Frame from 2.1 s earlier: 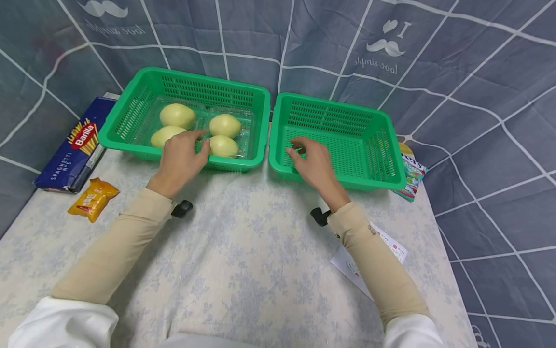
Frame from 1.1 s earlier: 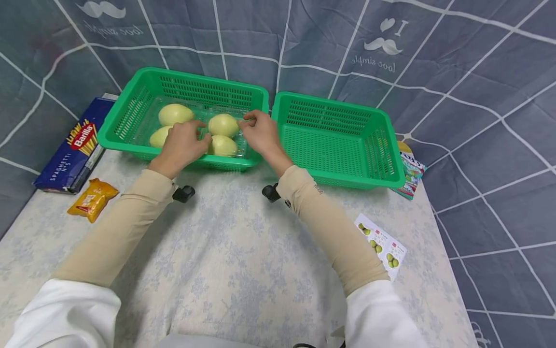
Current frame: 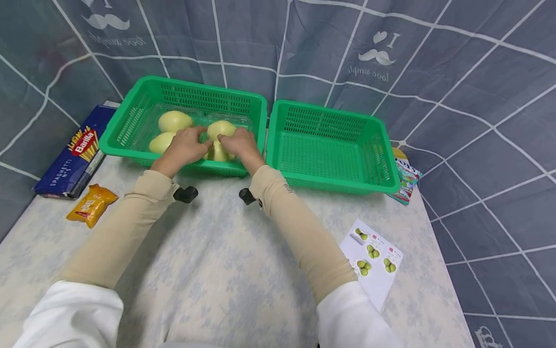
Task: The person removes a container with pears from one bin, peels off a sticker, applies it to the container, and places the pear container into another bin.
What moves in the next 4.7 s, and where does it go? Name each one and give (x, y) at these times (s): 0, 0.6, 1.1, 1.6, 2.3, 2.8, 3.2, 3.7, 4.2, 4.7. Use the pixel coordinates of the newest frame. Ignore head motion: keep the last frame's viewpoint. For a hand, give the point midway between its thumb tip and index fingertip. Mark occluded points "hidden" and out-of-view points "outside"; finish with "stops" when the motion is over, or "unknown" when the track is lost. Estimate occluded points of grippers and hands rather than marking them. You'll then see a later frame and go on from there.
clear plastic container with two pears: (220, 139) (220, 137) (219, 138) (219, 138) (218, 136) (219, 131) (224, 125) (231, 124) (235, 135) (245, 175)
left hand: (206, 132) (206, 131) (204, 125) (202, 123) (197, 121) (191, 116) (196, 114) (202, 112) (203, 120) (212, 159)
right hand: (222, 138) (227, 136) (234, 131) (238, 133) (237, 127) (239, 125) (245, 120) (255, 115) (270, 114) (278, 153)

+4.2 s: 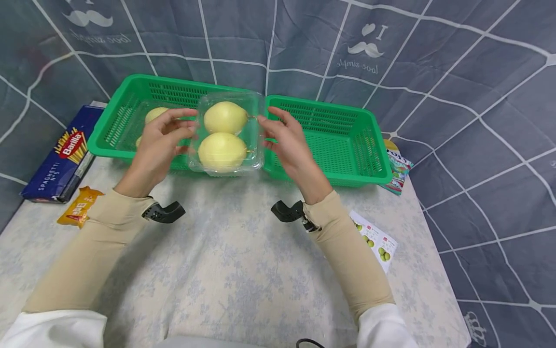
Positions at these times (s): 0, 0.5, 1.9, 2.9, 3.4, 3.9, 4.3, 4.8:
clear plastic container with two pears: (226, 133) (237, 173) (245, 209) stops
left hand: (193, 119) (203, 158) (215, 197) stops
right hand: (260, 111) (270, 150) (273, 193) (273, 194) (295, 199) (351, 214) (354, 225) (352, 223)

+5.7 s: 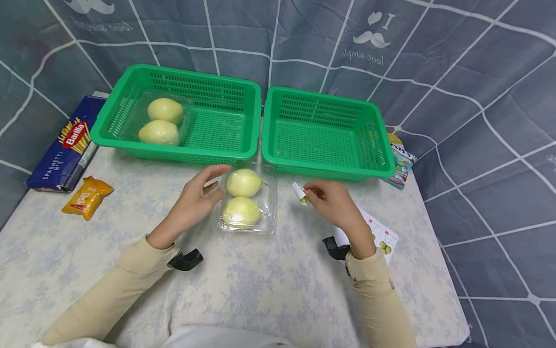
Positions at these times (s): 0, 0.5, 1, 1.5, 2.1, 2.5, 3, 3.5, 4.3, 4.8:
white pear label sticker: (300, 193) (262, 201) (255, 204) (251, 198) (250, 198) (250, 194) stops
left hand: (224, 179) (250, 194) (246, 202) (242, 196) (241, 193) (237, 188) (236, 182) (238, 185) (237, 187) (243, 202)
right hand: (302, 191) (263, 199) (255, 201) (252, 202) (255, 198) (261, 188) (257, 185) (257, 186) (263, 177) (247, 198)

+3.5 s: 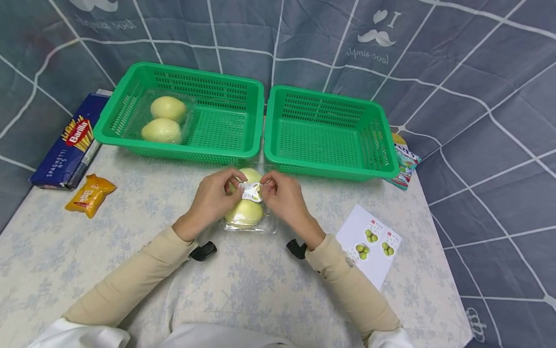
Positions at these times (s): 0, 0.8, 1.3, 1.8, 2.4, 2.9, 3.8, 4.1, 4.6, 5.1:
clear plastic container with two pears: (248, 198) (248, 198) (248, 198) (248, 198) (248, 198) (248, 199) (250, 206) (254, 208) (270, 174) (285, 143)
white pear label sticker: (251, 191) (252, 191) (250, 192) (252, 192) (252, 192) (251, 192) (254, 199) (258, 200) (273, 167) (289, 133)
left hand: (240, 185) (239, 187) (245, 202) (235, 197) (235, 200) (222, 188) (218, 195) (222, 194) (235, 165) (256, 137)
right hand: (259, 186) (265, 177) (249, 197) (260, 199) (270, 190) (277, 190) (279, 198) (287, 199) (305, 165) (315, 135)

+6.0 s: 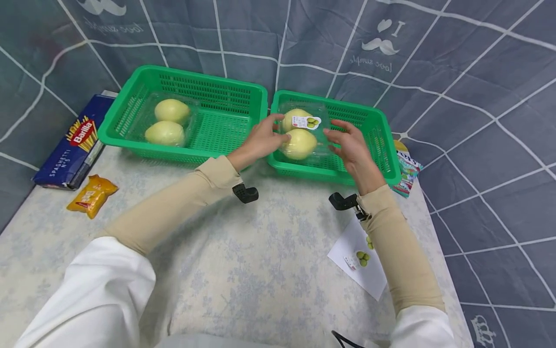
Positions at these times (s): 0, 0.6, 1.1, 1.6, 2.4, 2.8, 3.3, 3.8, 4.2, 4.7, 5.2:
clear plastic container with two pears: (169, 122) (169, 122) (169, 122) (169, 122) (171, 122) (169, 122) (187, 124) (213, 125) (214, 125) (211, 126) (209, 115)
left hand: (285, 124) (298, 127) (295, 128) (302, 135) (185, 103) (141, 103) (158, 108) (189, 116) (186, 112) (185, 112) (181, 100)
right hand: (325, 125) (325, 132) (319, 137) (317, 135) (306, 138) (277, 140) (238, 122) (227, 116) (228, 119) (228, 119) (235, 104)

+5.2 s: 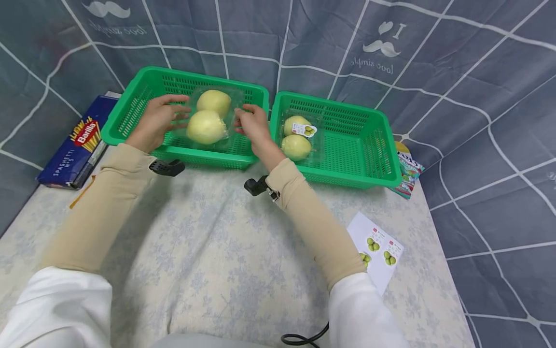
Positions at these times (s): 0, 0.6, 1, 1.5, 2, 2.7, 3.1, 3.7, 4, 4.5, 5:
clear plastic container with two pears: (211, 116) (229, 123) (244, 158) (249, 201) (252, 215) (252, 205) stops
left hand: (183, 101) (195, 105) (210, 137) (217, 183) (222, 200) (225, 192) stops
right hand: (237, 105) (260, 109) (277, 147) (280, 189) (278, 206) (277, 196) (278, 197) (327, 224) (360, 249) (363, 257) (358, 250)

